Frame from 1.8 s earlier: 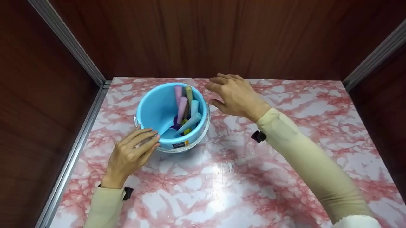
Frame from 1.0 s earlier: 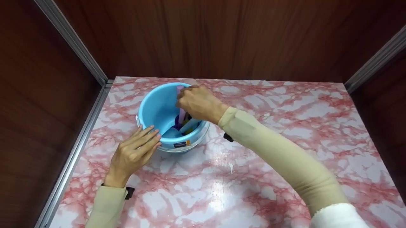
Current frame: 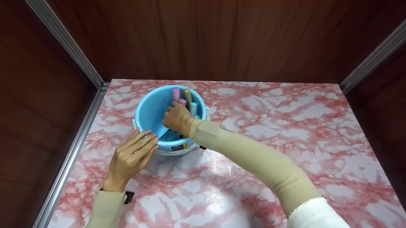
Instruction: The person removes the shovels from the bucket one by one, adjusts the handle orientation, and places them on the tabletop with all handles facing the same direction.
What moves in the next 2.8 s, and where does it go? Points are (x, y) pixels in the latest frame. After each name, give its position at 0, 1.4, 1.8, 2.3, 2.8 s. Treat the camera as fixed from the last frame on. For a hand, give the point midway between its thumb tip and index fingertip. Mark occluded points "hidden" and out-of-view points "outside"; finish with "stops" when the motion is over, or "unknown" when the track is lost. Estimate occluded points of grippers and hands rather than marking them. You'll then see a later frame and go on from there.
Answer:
purple square shovel with pink handle: (180, 114) (180, 109) (181, 103) (177, 104) (180, 106)
right hand: (180, 121) (184, 107) (185, 100) (185, 99) (183, 106)

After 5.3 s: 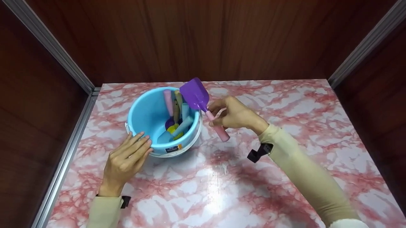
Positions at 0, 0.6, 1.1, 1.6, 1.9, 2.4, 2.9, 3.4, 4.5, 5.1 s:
purple square shovel with pink handle: (206, 111) (210, 112) (213, 114) (214, 117) (214, 119) (214, 123) (213, 126) (213, 129) stops
right hand: (212, 118) (214, 118) (216, 119) (216, 121) (215, 123) (215, 127) (215, 130) (215, 132) stops

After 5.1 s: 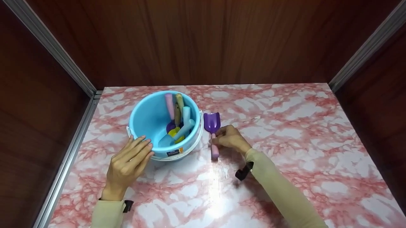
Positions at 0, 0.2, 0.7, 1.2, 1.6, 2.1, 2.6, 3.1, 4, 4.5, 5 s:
right hand: (216, 138) (216, 139) (216, 140) (217, 137) (219, 125) (205, 101) (187, 103) (178, 113) (177, 130) (175, 131) (173, 133)

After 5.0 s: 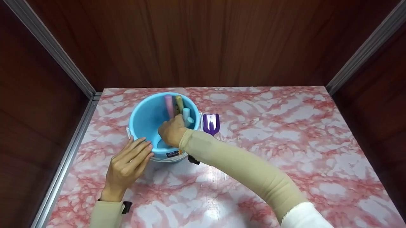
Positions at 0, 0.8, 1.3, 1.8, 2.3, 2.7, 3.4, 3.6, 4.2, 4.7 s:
light blue rounded shovel: (174, 136) (173, 125) (177, 116) (186, 109) (200, 105) (210, 107) (217, 115) (220, 117) (224, 124) (227, 129)
right hand: (173, 134) (171, 122) (182, 113) (195, 110) (207, 108) (216, 110) (222, 118) (223, 120) (227, 127) (229, 130)

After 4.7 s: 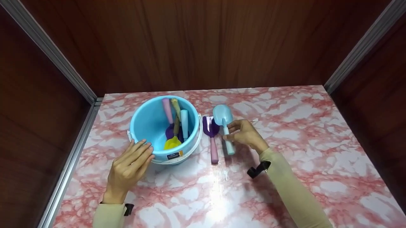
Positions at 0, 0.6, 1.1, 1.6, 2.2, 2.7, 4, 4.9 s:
light blue rounded shovel: (226, 130) (229, 134) (230, 136) (231, 135) (232, 136) (233, 137) (230, 133) (230, 133)
right hand: (229, 131) (232, 135) (233, 136) (234, 137) (234, 137) (234, 139) (227, 116) (187, 105)

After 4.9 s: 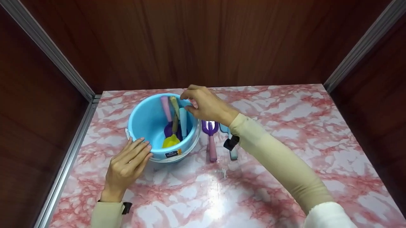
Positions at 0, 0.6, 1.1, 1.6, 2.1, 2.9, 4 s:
light blue pointed trowel: (183, 127) (183, 127) (183, 127) (181, 127) (180, 127) (181, 124) (179, 117)
right hand: (186, 103) (181, 125) (179, 125) (178, 122) (179, 126) (179, 131) (181, 122)

